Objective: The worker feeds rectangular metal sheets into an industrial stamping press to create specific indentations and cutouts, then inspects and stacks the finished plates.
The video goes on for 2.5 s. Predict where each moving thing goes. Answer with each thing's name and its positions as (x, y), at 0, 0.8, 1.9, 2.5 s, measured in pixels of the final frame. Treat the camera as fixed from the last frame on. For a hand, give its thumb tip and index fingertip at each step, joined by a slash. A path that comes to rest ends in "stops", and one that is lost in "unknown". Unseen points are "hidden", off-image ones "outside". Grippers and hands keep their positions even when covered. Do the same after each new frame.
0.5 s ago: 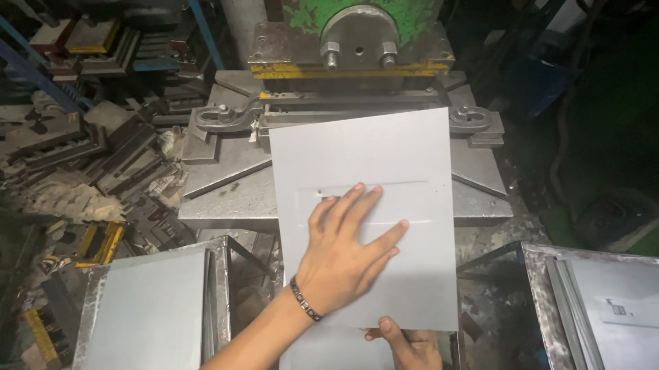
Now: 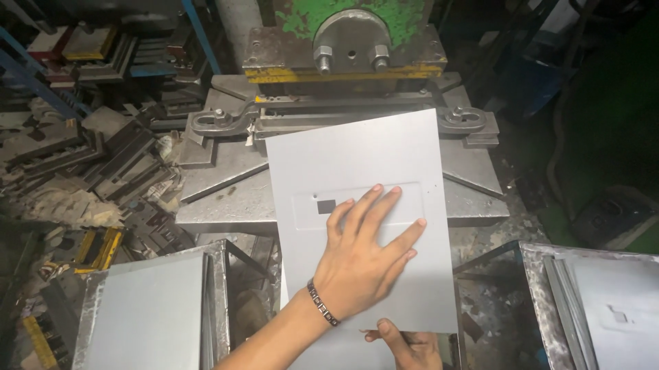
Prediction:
gray metal sheet with square cutout: (362, 224) (346, 221) (369, 219) (359, 201)
left hand: (411, 256)/(424, 227) (324, 217)/(326, 184) (301, 241)/(304, 224) (298, 241)/(299, 219)
right hand: (383, 322)/(382, 306) (416, 303)/(403, 268) (412, 314)/(384, 296) (406, 320)/(381, 289)

